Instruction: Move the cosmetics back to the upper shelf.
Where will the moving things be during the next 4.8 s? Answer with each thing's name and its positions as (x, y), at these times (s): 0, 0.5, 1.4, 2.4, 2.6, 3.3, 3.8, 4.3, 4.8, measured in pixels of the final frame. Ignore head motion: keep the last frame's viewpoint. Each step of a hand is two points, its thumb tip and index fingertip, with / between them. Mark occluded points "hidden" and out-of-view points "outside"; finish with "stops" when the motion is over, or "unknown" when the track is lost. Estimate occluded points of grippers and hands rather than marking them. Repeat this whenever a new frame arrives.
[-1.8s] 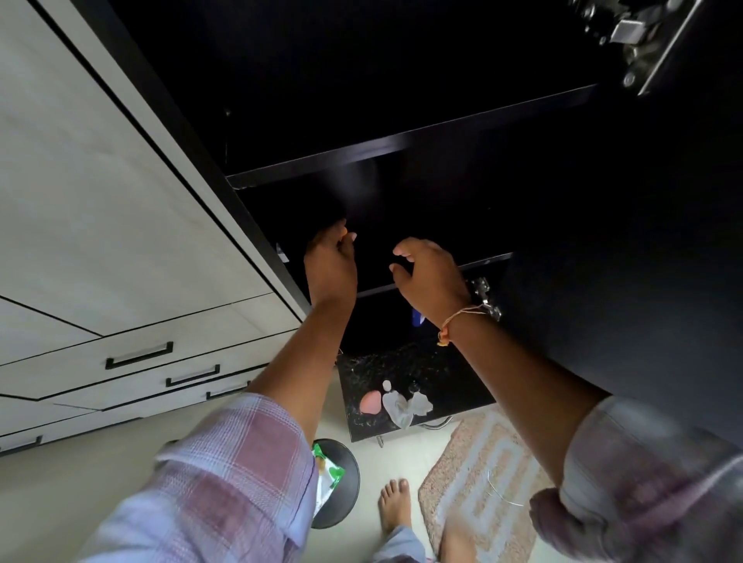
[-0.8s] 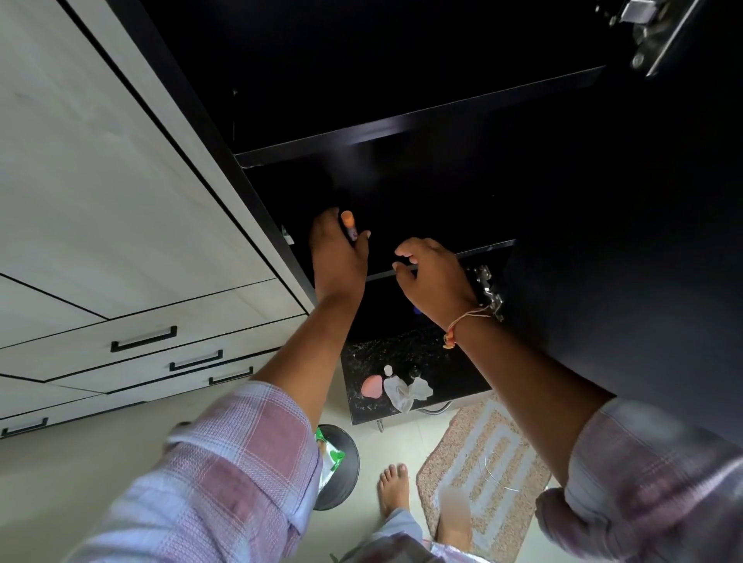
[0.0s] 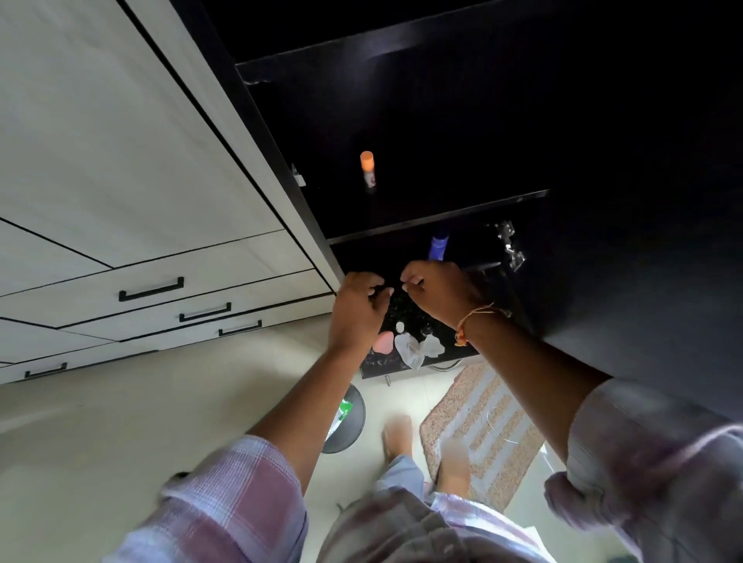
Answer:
pink lotion bottle: (383, 342) (384, 338) (376, 274) (417, 202) (418, 203) outside outside outside outside
dark nail polish with white cap: (401, 327) (398, 327) (430, 258) (500, 131) (500, 131) hidden hidden hidden (496, 139)
left hand: (391, 291)/(383, 284) (385, 345)/(383, 331) (385, 281)/(379, 268) (429, 207)/(423, 182) (432, 208)/(426, 183) outside outside outside (405, 225)/(413, 224)
right hand: (408, 286)/(402, 282) (401, 331)/(389, 320) (441, 248)/(442, 242) (488, 140)/(495, 132) (490, 143)/(504, 121) outside outside (448, 36)/(444, 22) (426, 213)/(435, 230)

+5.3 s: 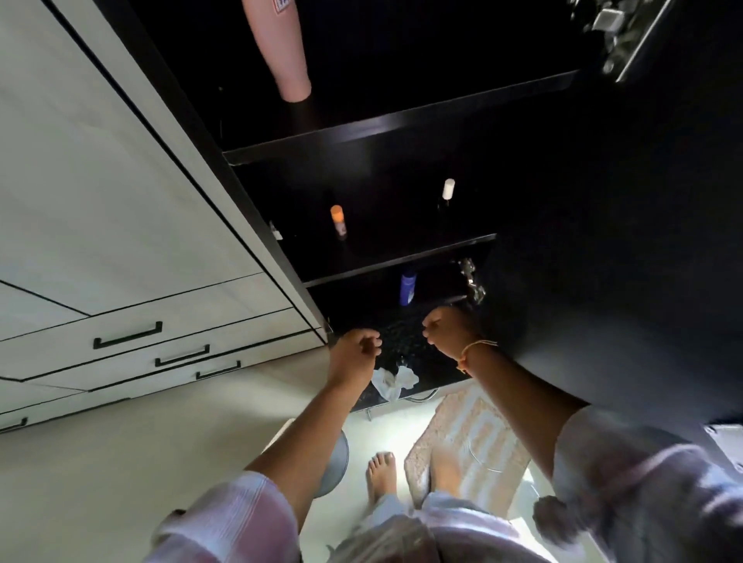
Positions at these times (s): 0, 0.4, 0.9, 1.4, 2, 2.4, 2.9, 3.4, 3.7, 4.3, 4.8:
black-capped bottle with white label: hidden hidden (398, 360) (401, 340) (407, 232) (399, 46) (405, 5) (405, 23) (406, 28) (406, 28) hidden
left hand: (370, 343)/(382, 336) (373, 351)/(380, 346) (372, 368)/(376, 363) (374, 358)/(374, 350) (388, 247)/(378, 220) (374, 155)/(361, 116) (365, 132)/(350, 94) (367, 137)/(353, 101) (372, 149)/(359, 120) (386, 303)/(388, 309) (400, 383)/(390, 367)
right hand: (429, 333)/(422, 331) (415, 346)/(421, 345) (396, 362)/(390, 354) (401, 341)/(404, 334) (412, 225)/(418, 209) (390, 31)/outside outside (390, 3)/outside (393, 19)/outside (424, 279)/(428, 289) (435, 378)/(435, 372)

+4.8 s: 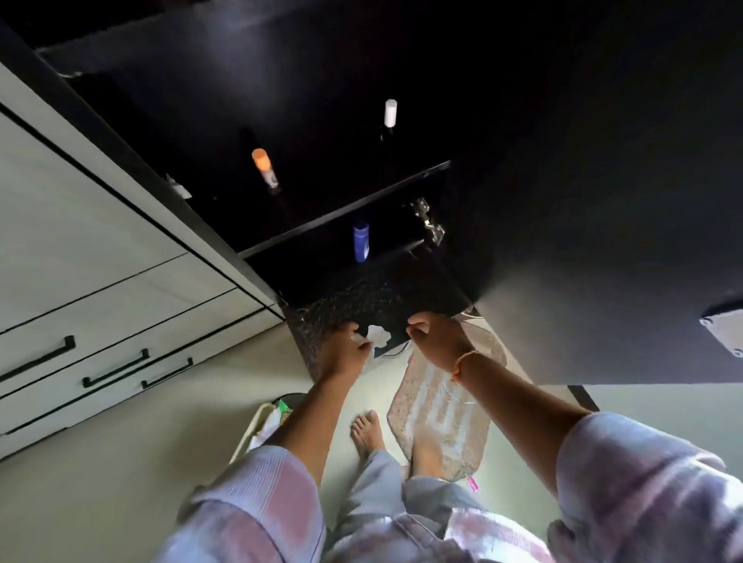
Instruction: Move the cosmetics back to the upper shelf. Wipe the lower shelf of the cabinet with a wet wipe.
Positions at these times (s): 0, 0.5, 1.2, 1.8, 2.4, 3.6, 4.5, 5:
white wet wipe: (373, 339) (390, 336) (422, 299) (358, 331) (346, 304) (306, 308) (307, 336) (329, 325)
left hand: (373, 343)/(359, 329) (380, 335)/(377, 331) (345, 353)/(325, 318) (336, 362)/(319, 320) (336, 362)/(319, 320) (327, 368)/(292, 336) (330, 387)/(288, 342) (329, 383)/(302, 346)
right hand: (409, 329)/(408, 324) (406, 338)/(405, 333) (428, 290)/(430, 290) (371, 340)/(358, 333) (356, 308)/(340, 295) (321, 307)/(311, 301) (325, 340)/(307, 332) (345, 334)/(334, 317)

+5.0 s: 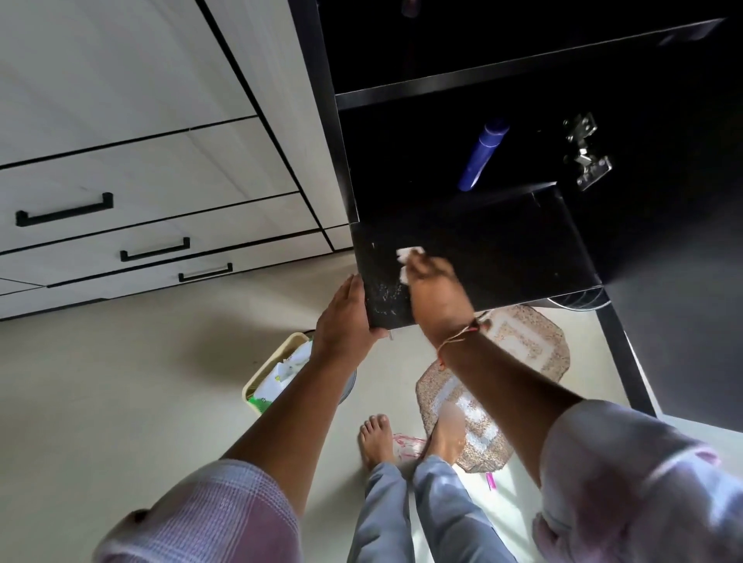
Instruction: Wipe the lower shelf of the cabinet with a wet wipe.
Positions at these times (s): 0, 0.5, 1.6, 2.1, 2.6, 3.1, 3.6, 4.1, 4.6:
white wet wipe: (407, 259) (371, 237) (423, 294) (381, 286) (465, 230) (391, 220) (365, 288) (449, 282) (521, 268)
left hand: (389, 330)/(367, 275) (373, 335)/(332, 277) (382, 339)/(361, 276) (377, 340)/(359, 273) (374, 337)/(362, 273) (352, 317)/(334, 266) (354, 319)/(347, 267) (355, 317)/(361, 271) (411, 305)/(405, 259)
right hand: (423, 275)/(414, 251) (385, 245)/(376, 232) (437, 308)/(419, 288) (395, 310)/(380, 280) (473, 254)/(471, 233) (402, 241)/(400, 216) (378, 318)/(361, 291) (465, 313)/(452, 278) (537, 286)/(526, 275)

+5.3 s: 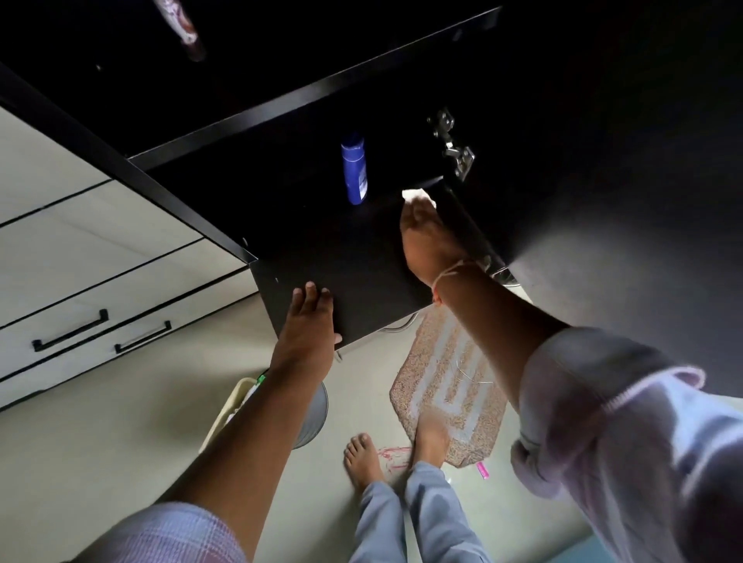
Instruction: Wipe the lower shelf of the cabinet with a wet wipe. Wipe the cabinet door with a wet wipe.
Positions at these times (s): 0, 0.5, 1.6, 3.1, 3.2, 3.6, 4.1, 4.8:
white wet wipe: (417, 197) (454, 203) (448, 219) outside outside (624, 387) (475, 352) (418, 276)
mirrored cabinet door with black back: (621, 192) (621, 192) (621, 192) outside outside outside outside outside
left hand: (337, 329)/(320, 283) (337, 329)/(319, 283) (329, 341)/(319, 285) (686, 470)/(641, 389) (734, 489)/(668, 394) (607, 475)/(534, 456) (239, 318)/(234, 350) (241, 271)/(253, 246)
right hand: (418, 224)/(411, 197) (455, 229)/(462, 204) (456, 227)/(449, 219) outside outside (616, 502)/(553, 444) (486, 357)/(466, 331) (420, 278)/(405, 261)

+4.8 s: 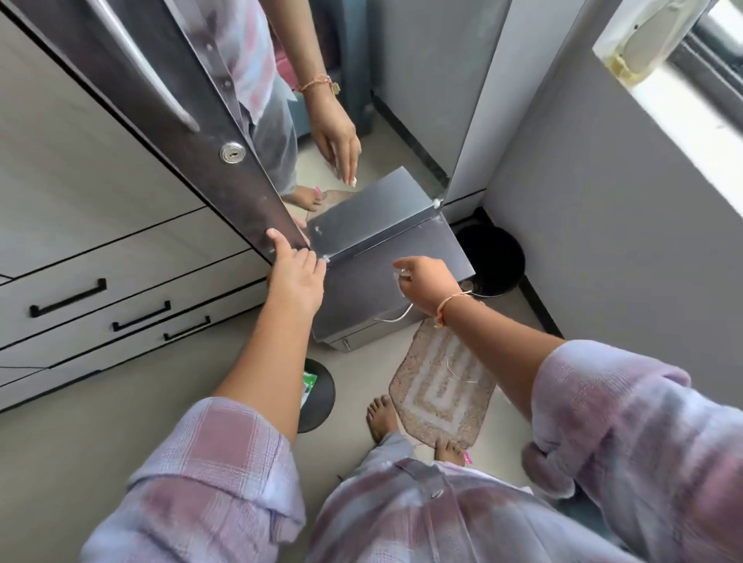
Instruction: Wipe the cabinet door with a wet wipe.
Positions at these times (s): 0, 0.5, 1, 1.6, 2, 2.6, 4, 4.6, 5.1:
white wet wipe: (403, 274) (410, 267) (419, 250) (442, 212) (438, 213) (433, 224) (475, 242) (518, 261) (519, 232)
mirrored cabinet door with black back: (308, 99) (315, 91) (324, 155) stops
left hand: (295, 266)/(299, 252) (240, 228)/(298, 230) (408, 276)/(393, 255) (412, 291)/(391, 252) (412, 291)/(391, 251) (408, 294)/(391, 251) (408, 297)/(390, 253) (501, 262)/(497, 268) (513, 250)/(507, 243)
right hand: (404, 275)/(396, 265) (406, 267)/(406, 259) (427, 258)/(422, 260) (446, 225)/(438, 225) (436, 226)/(434, 228) (436, 243)/(429, 243) (484, 259)/(477, 259) (518, 258)/(517, 261) (529, 230)/(531, 232)

